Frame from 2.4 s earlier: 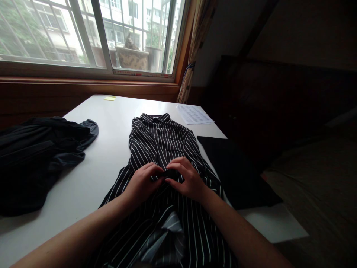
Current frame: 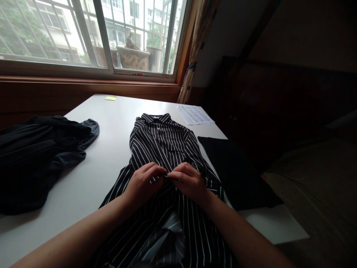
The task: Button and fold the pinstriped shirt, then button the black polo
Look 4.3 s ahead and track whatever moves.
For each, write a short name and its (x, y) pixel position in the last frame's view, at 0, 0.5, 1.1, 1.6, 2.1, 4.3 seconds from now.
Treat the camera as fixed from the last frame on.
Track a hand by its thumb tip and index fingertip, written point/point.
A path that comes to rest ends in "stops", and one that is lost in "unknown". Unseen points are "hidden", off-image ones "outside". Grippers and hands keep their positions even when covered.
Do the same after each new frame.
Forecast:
black pinstriped shirt: (165, 183) (165, 183) (165, 183) (165, 184) (163, 185) (159, 179)
left hand: (161, 177)/(167, 173) (161, 177)/(168, 174) (165, 180)/(169, 174) (162, 174)/(167, 170) (155, 163)/(154, 165) (92, 131)/(88, 126)
right hand: (172, 178)/(167, 177) (172, 178)/(168, 177) (173, 178)/(169, 176) (177, 174)/(171, 172) (187, 157)/(182, 157) (200, 161)/(203, 148)

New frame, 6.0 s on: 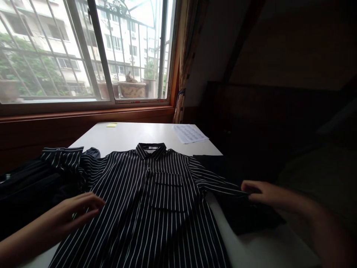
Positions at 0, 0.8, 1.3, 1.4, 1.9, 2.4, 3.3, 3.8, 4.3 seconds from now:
black pinstriped shirt: (143, 208) (138, 203) (139, 203) (138, 203) (139, 205) (139, 201) (142, 199) (140, 197) (138, 195)
left hand: (94, 219)/(102, 209) (116, 168)/(116, 159) (118, 170)/(117, 160) (119, 169)/(118, 160) (133, 157)/(133, 151) (130, 153)/(129, 147) (159, 148)/(156, 141) (156, 146)/(158, 143) (152, 147)/(156, 143)
right hand: (246, 196)/(244, 196) (239, 194)/(236, 189) (237, 185)/(235, 178) (229, 173)/(230, 172) (167, 164)/(165, 157) (166, 157)/(166, 150) (169, 159)/(169, 152) stops

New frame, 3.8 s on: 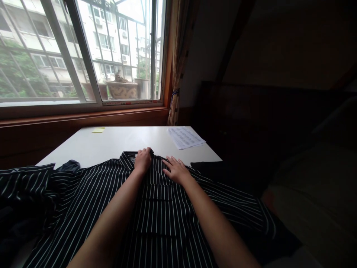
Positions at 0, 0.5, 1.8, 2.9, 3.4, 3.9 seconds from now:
left hand: (149, 155)/(151, 151) (144, 156)/(148, 151) (168, 166)/(167, 159) outside/(222, 267) outside outside
right hand: (163, 170)/(163, 160) (165, 172)/(165, 162) (249, 187)/(245, 180) (256, 199)/(261, 190) (253, 193)/(255, 194) (260, 182)/(257, 180)

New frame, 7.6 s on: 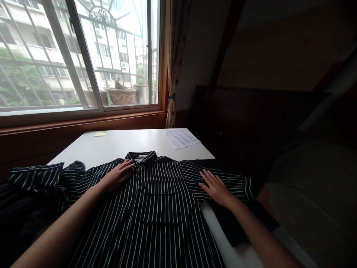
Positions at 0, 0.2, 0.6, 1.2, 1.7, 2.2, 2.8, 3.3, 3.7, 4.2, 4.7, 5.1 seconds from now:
left hand: (130, 174)/(135, 164) (121, 170)/(123, 163) (130, 167)/(131, 162) (128, 165)/(128, 158) (116, 171)/(117, 163) (113, 172)/(115, 164) (115, 169)/(114, 163) (115, 169)/(115, 162) (115, 170)/(115, 163) (116, 172)/(115, 164) unknown
right hand: (200, 185)/(200, 172) (200, 184)/(200, 173) (170, 169)/(169, 163) (156, 166)/(160, 158) (160, 167)/(164, 159) (162, 166)/(164, 160) (162, 165)/(164, 159) (162, 165)/(164, 158) (162, 166)/(164, 158) (162, 167)/(165, 158) (166, 166)/(168, 158) (169, 166)/(170, 159)

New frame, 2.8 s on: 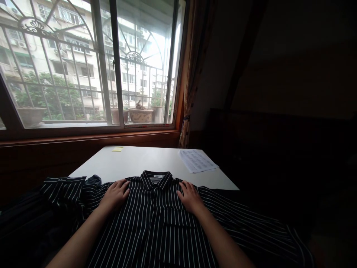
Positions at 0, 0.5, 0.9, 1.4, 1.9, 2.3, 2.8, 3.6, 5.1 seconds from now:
black pinstriped shirt: (150, 232) (150, 232) (150, 232) (150, 232) (150, 232) (150, 232) (147, 256) hidden (148, 257)
right hand: (179, 191)/(180, 183) (178, 190)/(179, 182) (178, 191)/(180, 182) (178, 193)/(181, 182) (182, 192)/(184, 183) (185, 193)/(186, 183) stops

